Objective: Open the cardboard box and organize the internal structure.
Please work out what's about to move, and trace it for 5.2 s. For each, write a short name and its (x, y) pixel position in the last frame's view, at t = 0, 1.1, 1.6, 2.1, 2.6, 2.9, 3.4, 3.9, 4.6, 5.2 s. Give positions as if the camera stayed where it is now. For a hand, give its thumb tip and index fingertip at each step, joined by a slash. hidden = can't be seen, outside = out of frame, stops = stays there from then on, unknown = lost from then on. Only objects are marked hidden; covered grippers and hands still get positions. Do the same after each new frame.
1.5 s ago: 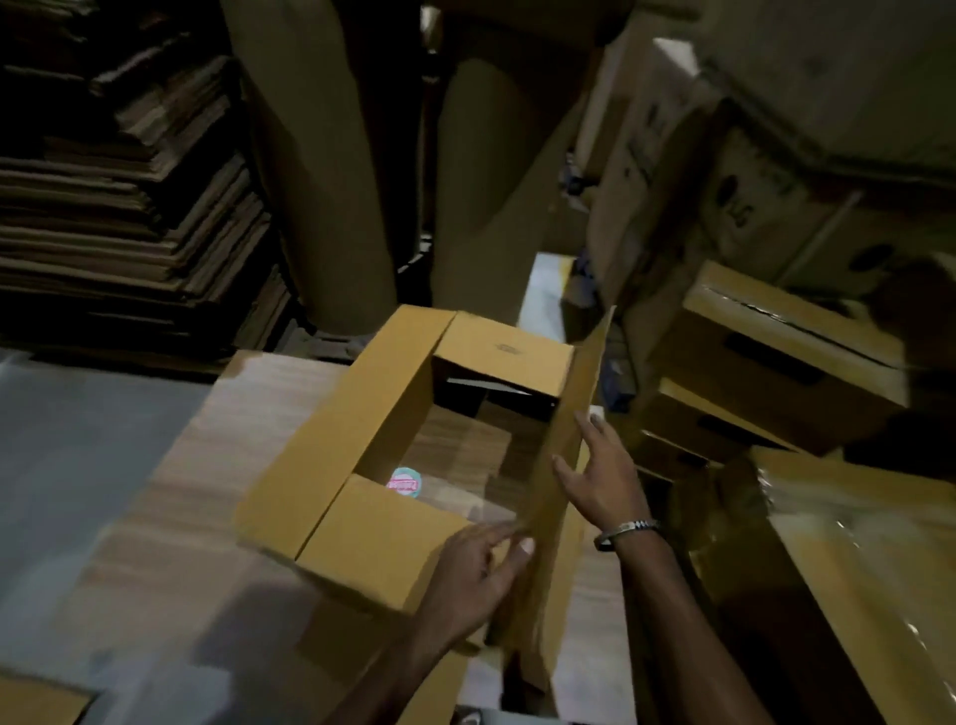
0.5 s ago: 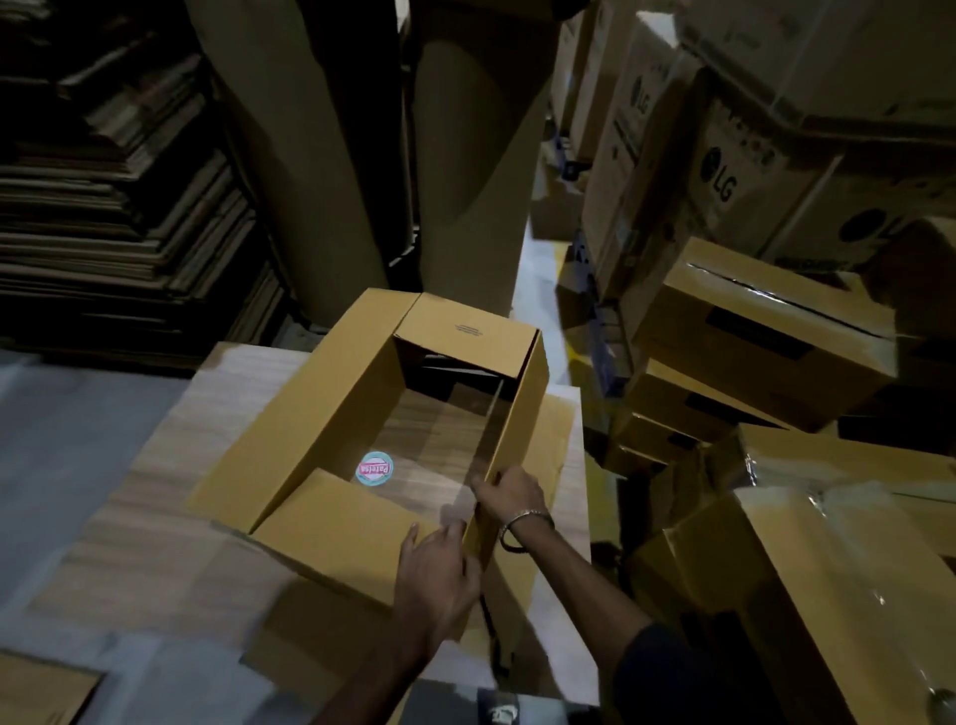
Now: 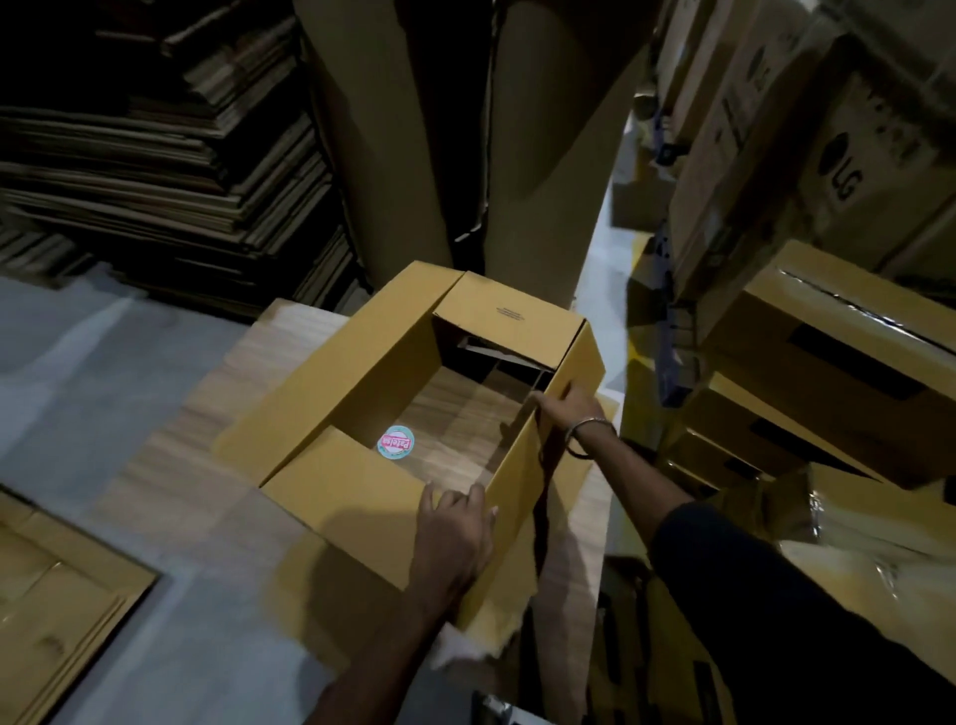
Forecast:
brown Crompton cardboard box: (426, 441) (440, 449) (425, 447) (409, 452) (378, 466) (392, 464) (412, 440) (429, 403) (440, 413) (441, 414)
left hand: (489, 509)/(480, 502) (305, 430)/(260, 435) (229, 570)/(161, 529) (272, 551)/(280, 537) (311, 551)/(332, 509) (407, 459)/(408, 434) (473, 404)/(477, 368) (496, 323)/(502, 271) (517, 301)/(517, 292) (508, 335)/(512, 298)
right hand: (530, 393)/(555, 398) (319, 467)/(339, 493) (282, 584)/(306, 545) (298, 570)/(306, 569) (330, 542)/(352, 527) (457, 426)/(469, 422) (509, 392)/(537, 343) (564, 286)/(577, 277) (552, 332)/(551, 309) (550, 340)/(549, 314)

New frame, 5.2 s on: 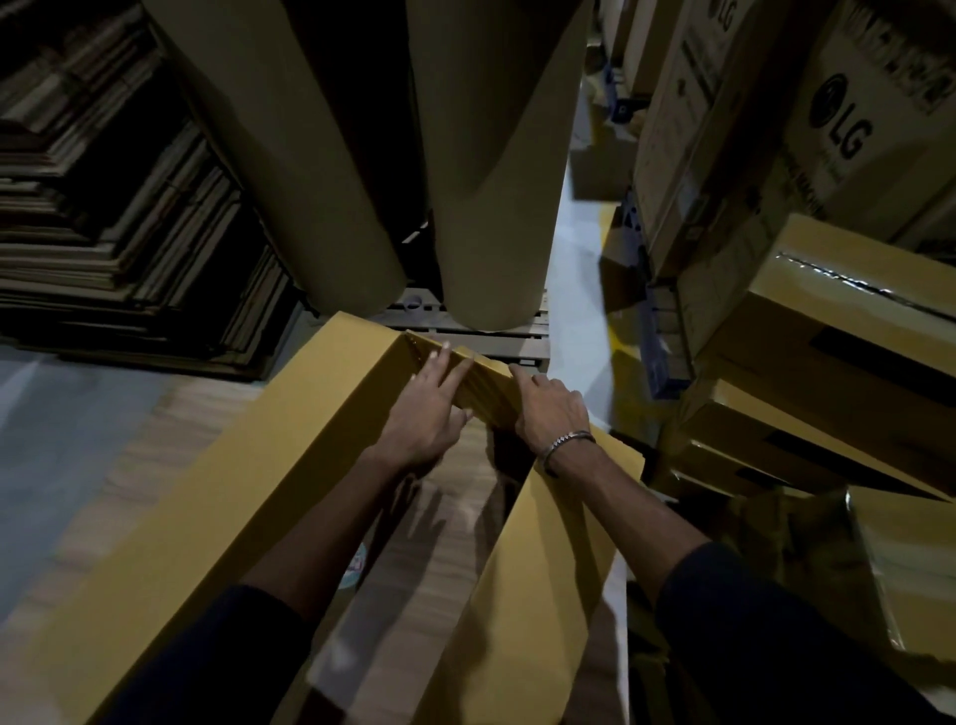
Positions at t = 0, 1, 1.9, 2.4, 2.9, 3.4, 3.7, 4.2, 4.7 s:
brown Crompton cardboard box: (388, 546) (312, 623) (235, 678) (261, 674) (256, 672) (222, 660) (272, 706) (322, 685) (305, 698)
left hand: (465, 415)/(464, 362) (190, 625)/(203, 563) outside outside outside outside outside outside outside
right hand: (522, 410)/(517, 372) outside (276, 594)/(348, 558) (234, 652)/(347, 577) (237, 699)/(307, 630) outside/(274, 681) outside/(376, 700) outside outside

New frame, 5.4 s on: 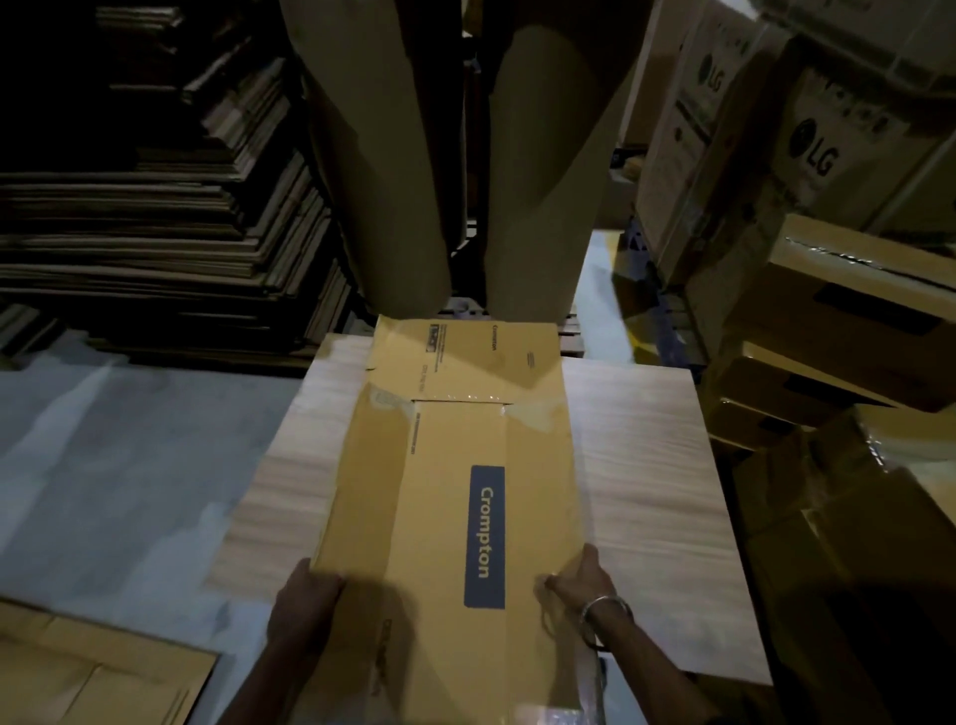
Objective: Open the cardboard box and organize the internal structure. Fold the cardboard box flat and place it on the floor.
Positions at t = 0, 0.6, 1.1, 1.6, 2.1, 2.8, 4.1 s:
brown Crompton cardboard box: (451, 516) (450, 507) (454, 517) (456, 523) (456, 527) outside outside
left hand: (347, 572)/(327, 577) (334, 597)/(313, 633) (339, 617)/(323, 657) (348, 592)/(329, 584) (330, 543)/(336, 551) outside outside
right hand: (537, 583)/(581, 555) (538, 588)/(581, 635) (543, 624)/(564, 638) (553, 562)/(570, 556) (572, 508)/(571, 503) (354, 610)/(355, 596) outside

